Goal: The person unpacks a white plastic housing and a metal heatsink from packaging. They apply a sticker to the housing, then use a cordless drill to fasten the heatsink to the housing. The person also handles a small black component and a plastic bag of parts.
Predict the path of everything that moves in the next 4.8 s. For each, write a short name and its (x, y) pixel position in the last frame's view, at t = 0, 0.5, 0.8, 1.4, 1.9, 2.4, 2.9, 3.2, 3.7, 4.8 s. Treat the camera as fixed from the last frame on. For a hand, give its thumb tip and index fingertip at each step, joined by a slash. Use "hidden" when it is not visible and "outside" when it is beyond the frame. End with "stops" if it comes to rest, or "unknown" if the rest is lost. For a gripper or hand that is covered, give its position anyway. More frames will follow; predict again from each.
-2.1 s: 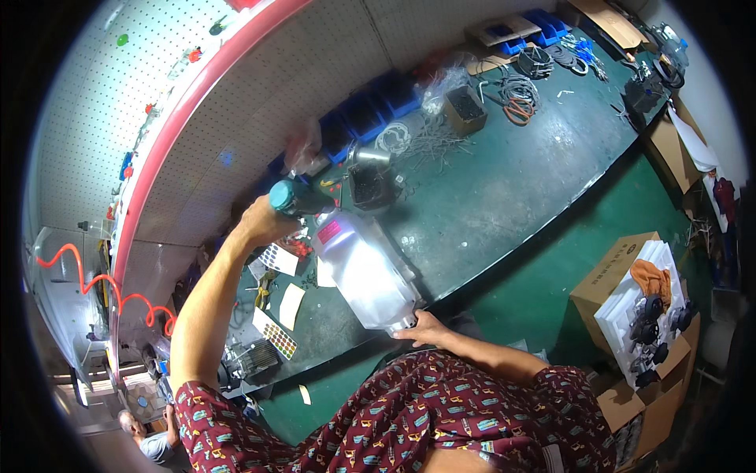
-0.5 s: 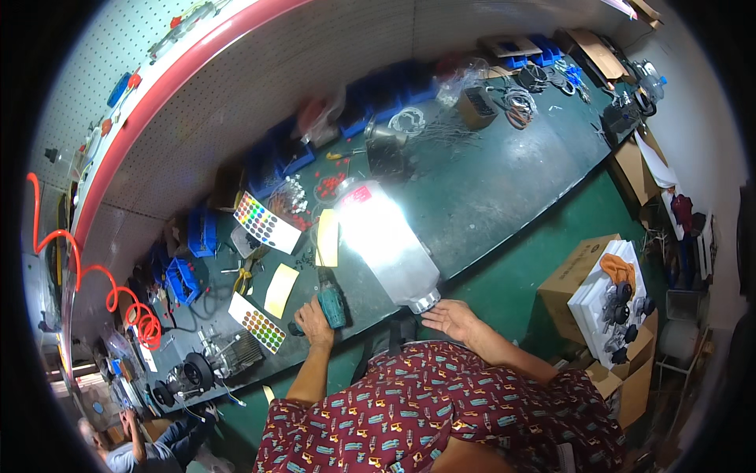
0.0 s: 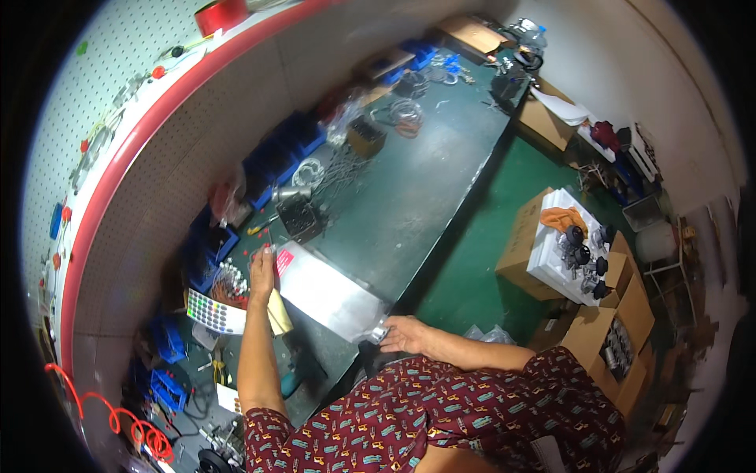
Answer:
silver housing cover with red label: (331, 293) (333, 289) (326, 297) (341, 295) (339, 299) (310, 298) (295, 308) (374, 227) (392, 211) hidden
left hand: (266, 253)/(265, 249) (262, 246)/(259, 249) (251, 249)/(251, 259) (267, 249)/(271, 260) (287, 263)/(287, 271) (256, 276)/(260, 292) (196, 298)/(209, 302) (269, 226)/(278, 232) (319, 228)/(320, 241) (517, 64)/(500, 58)
right hand: (382, 321)/(378, 329) (380, 318)/(377, 327) (381, 327)/(379, 333) (336, 247)/(337, 248) (280, 257)/(286, 256) (299, 232)/(297, 228) (298, 226)/(299, 226) (453, 240)/(450, 243) (532, 269)/(530, 269) (518, 107)/(500, 114)

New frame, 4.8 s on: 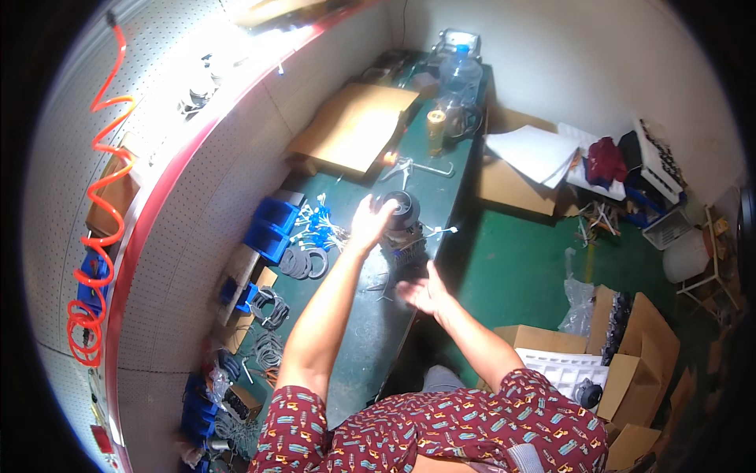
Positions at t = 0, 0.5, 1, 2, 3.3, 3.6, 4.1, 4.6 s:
finned metal motor assembly with black wheel: (403, 236) (388, 280) (310, 409) outside stops
left hand: (391, 207)/(366, 197) (388, 320)/(372, 298) outside/(303, 467) outside outside outside outside outside
right hand: (429, 262)/(407, 278) (416, 263)/(388, 278) (318, 403)/(311, 384) outside outside outside outside outside

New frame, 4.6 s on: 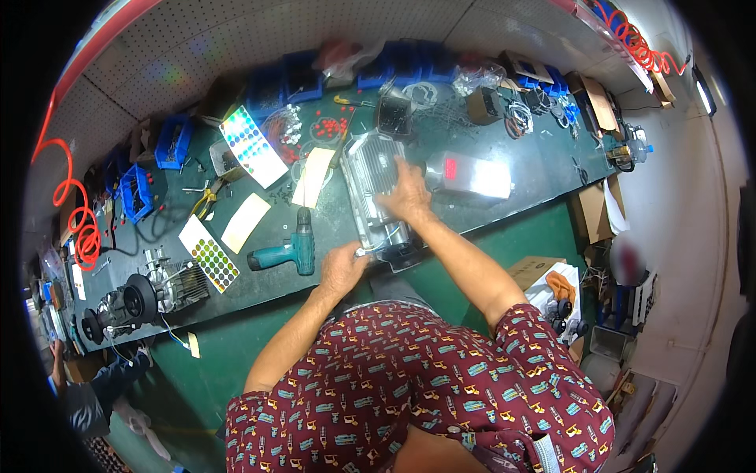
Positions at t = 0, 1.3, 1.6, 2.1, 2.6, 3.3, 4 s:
left hand: (367, 254)/(356, 257) (347, 274)/(344, 276) (333, 283)/(333, 284) (370, 238)/(370, 239) (336, 252)/(340, 257) (356, 243)/(351, 251) (344, 240)/(339, 250)
right hand: (379, 199)/(400, 156) (417, 159)/(415, 156) (416, 151)/(414, 146) (381, 240)/(373, 223) (370, 235)/(354, 233) (401, 250)/(388, 253) (421, 213)/(409, 210)

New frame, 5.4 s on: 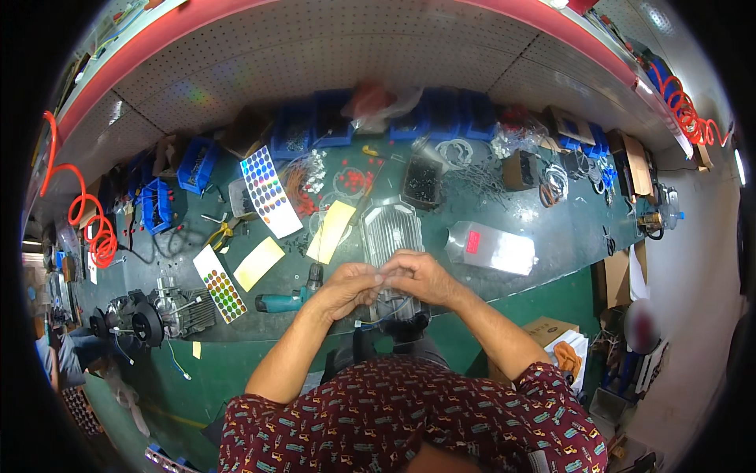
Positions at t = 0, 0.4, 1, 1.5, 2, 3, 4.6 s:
left hand: (380, 275)/(380, 281) (401, 256)/(397, 263) (407, 236)/(414, 232) (332, 211)/(332, 212) (351, 194)/(346, 191) (391, 290)/(391, 280) (364, 233)/(362, 238)
right hand: (389, 282)/(385, 274) (407, 266)/(412, 266) (415, 225)/(418, 225) (414, 228)/(418, 229) (427, 229)/(428, 230) (397, 281)/(392, 273) (382, 241)/(382, 222)

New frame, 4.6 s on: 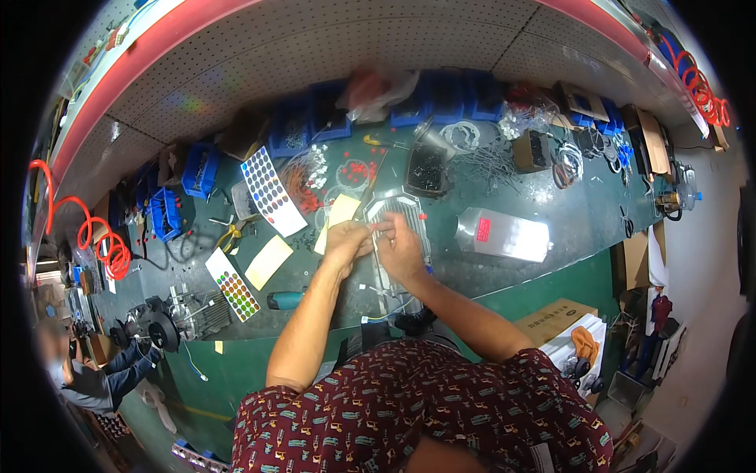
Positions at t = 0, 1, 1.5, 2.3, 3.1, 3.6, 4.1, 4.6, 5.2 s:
left hand: (369, 226)/(367, 231) (472, 219)/(444, 209) (433, 207)/(430, 197) (479, 306)/(459, 312) (529, 325)/(519, 318) (569, 279)/(563, 274) (631, 288)/(628, 283) (630, 271)/(629, 266) (649, 340)/(649, 338)
right hand: (387, 234)/(386, 215) (539, 238)/(544, 239) (534, 250)/(538, 245) (443, 394)/(441, 394) (522, 354)/(520, 357) (518, 367)/(517, 368) (535, 354)/(530, 358) (620, 333)/(616, 333) (599, 304)/(596, 302)

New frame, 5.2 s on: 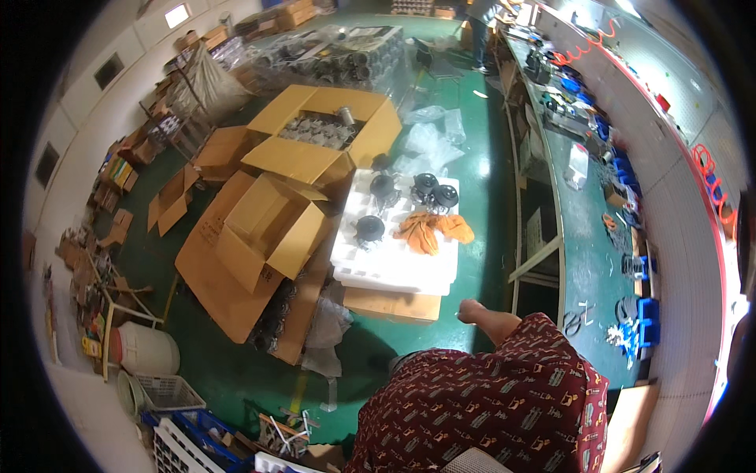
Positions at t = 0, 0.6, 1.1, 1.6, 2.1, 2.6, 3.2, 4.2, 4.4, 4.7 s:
small black and green component with wires: hidden hidden hidden (195, 462) outside outside (450, 379) (552, 196) (564, 165) (569, 143)
small black and green component with wires: hidden hidden hidden (173, 437) (157, 436) outside (457, 467) (565, 276) (581, 255) (605, 220)
left hand: (288, 419)/(288, 424) (289, 450)/(292, 452) (229, 463)/(232, 463) (187, 457)/(193, 459) outside outside (442, 384)/(427, 379) (543, 184)/(540, 192) (554, 156)/(552, 164) (558, 133)/(557, 140)
right hand: (459, 315)/(461, 314) (296, 332)/(298, 334) (182, 427)/(180, 424) (180, 444)/(174, 442) (155, 437)/(149, 435) outside (468, 470)/(466, 462) (569, 276)/(569, 278) (585, 255)/(586, 258) (600, 214)/(604, 217)

